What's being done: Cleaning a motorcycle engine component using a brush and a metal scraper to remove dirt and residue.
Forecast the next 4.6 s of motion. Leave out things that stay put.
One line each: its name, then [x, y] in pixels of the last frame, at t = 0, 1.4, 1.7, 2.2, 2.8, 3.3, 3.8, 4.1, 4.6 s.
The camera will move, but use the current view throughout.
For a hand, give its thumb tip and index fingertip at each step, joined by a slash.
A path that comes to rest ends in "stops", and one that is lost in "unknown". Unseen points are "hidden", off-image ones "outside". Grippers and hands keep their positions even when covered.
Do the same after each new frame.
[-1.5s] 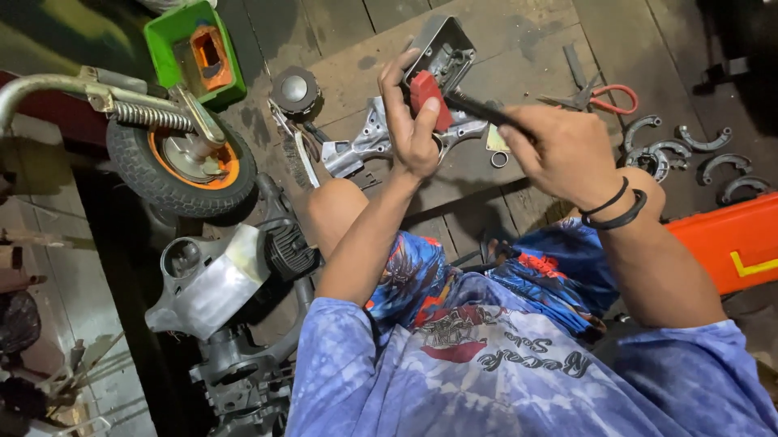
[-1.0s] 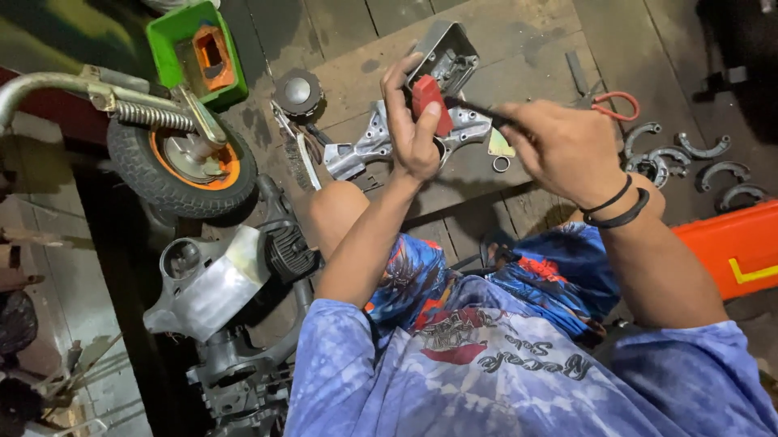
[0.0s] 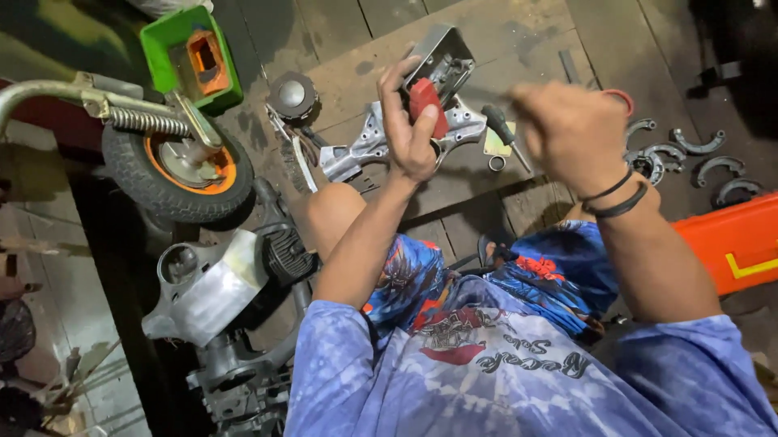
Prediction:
long flat dark metal file scraper: [496, 98] [499, 88] [519, 74] [502, 92] [490, 103] [530, 73] [500, 98] [492, 101] [534, 67]
right hand: [523, 102]/[506, 97] [526, 84]/[510, 77] [553, 64]/[533, 61] [540, 67]/[519, 78] [515, 82]/[502, 89] [567, 55]/[549, 54] [525, 82]/[514, 78] [512, 80]/[509, 82] [576, 42]/[558, 51]

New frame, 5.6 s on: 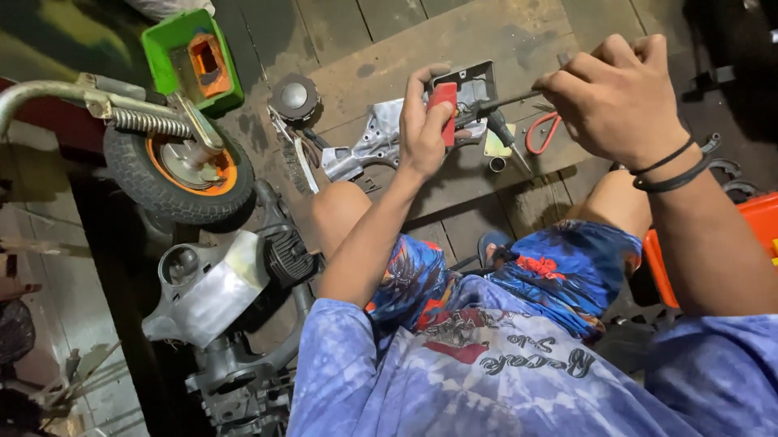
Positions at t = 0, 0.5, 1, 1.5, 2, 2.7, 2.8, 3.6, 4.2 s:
grey metal housing with red part: [461, 102] [455, 85] [437, 86] [444, 89] [489, 66] [489, 98] [489, 101] [434, 74] [426, 71]
long flat dark metal file scraper: [520, 97] [563, 43] [540, 76] [562, 49] [563, 31] [511, 34] [507, 35] [479, 111] [472, 121]
left hand: [448, 107]/[448, 71] [428, 96]/[433, 63] [421, 101]/[412, 65] [427, 99]/[420, 68] [485, 111]/[447, 67] [477, 105]/[460, 80] [481, 103]/[460, 59] [432, 74]/[416, 48] [424, 78]/[405, 49]
right hand: [539, 84]/[546, 84] [574, 64]/[586, 70] [556, 105]/[562, 100] [536, 86]/[543, 64] [515, 53]/[520, 51] [508, 66]/[491, 73] [502, 67]/[489, 80] [496, 136]/[497, 121] [487, 145]/[487, 129]

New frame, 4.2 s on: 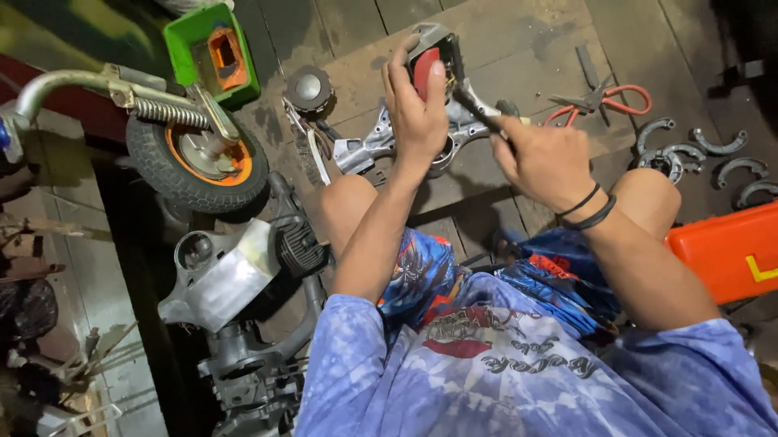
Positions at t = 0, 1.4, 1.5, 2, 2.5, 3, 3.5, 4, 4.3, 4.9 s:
grey metal housing with red part: [435, 61] [425, 61] [430, 60] [422, 62] [413, 55] [388, 75] [390, 81] [381, 75] [371, 83] [398, 80]
long flat dark metal file scraper: [481, 113] [486, 92] [477, 109] [480, 88] [484, 75] [459, 90] [452, 71] [443, 78] [432, 84] [457, 81]
left hand: [433, 68]/[415, 38] [426, 80]/[401, 51] [428, 82]/[403, 51] [421, 81]/[393, 52] [414, 78]/[381, 45] [384, 92]/[344, 59] [374, 76]/[335, 52] [374, 79]/[350, 59] [362, 86]/[344, 66] [386, 81]/[375, 64]
right hand: [497, 137]/[497, 120] [505, 118]/[502, 105] [492, 130]/[487, 116] [503, 119]/[504, 103] [509, 102]/[510, 85] [487, 117]/[500, 104] [480, 89]/[504, 85] [463, 96]/[475, 88] [451, 103]/[455, 87] [476, 104]/[483, 93]

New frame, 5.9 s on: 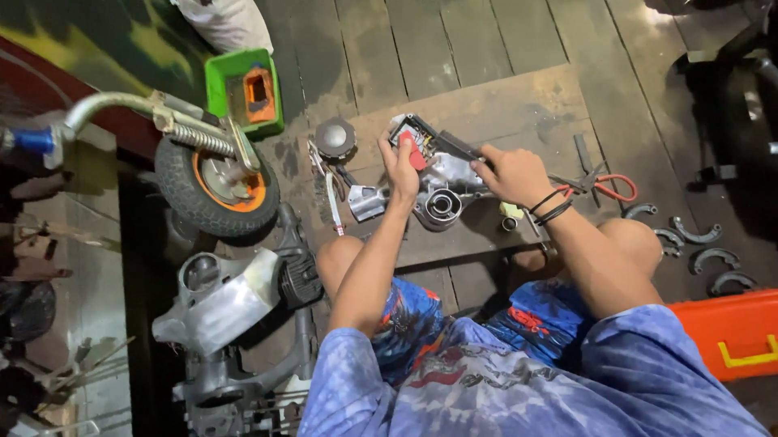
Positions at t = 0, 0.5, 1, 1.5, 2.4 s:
grey metal housing with red part: [412, 141] [414, 130] [413, 129] [418, 131] [426, 131]
long flat dark metal file scraper: [459, 147] [469, 137] [459, 140] [471, 125] [471, 134]
left hand: [405, 140]/[396, 125] [409, 137]/[396, 115] [412, 142]/[397, 114] [416, 141]/[401, 115] [431, 151]/[414, 115]
right hand: [474, 165]/[482, 156] [484, 155]/[500, 158] [477, 157]/[486, 158] [486, 150]/[489, 147] [488, 143]/[488, 139]

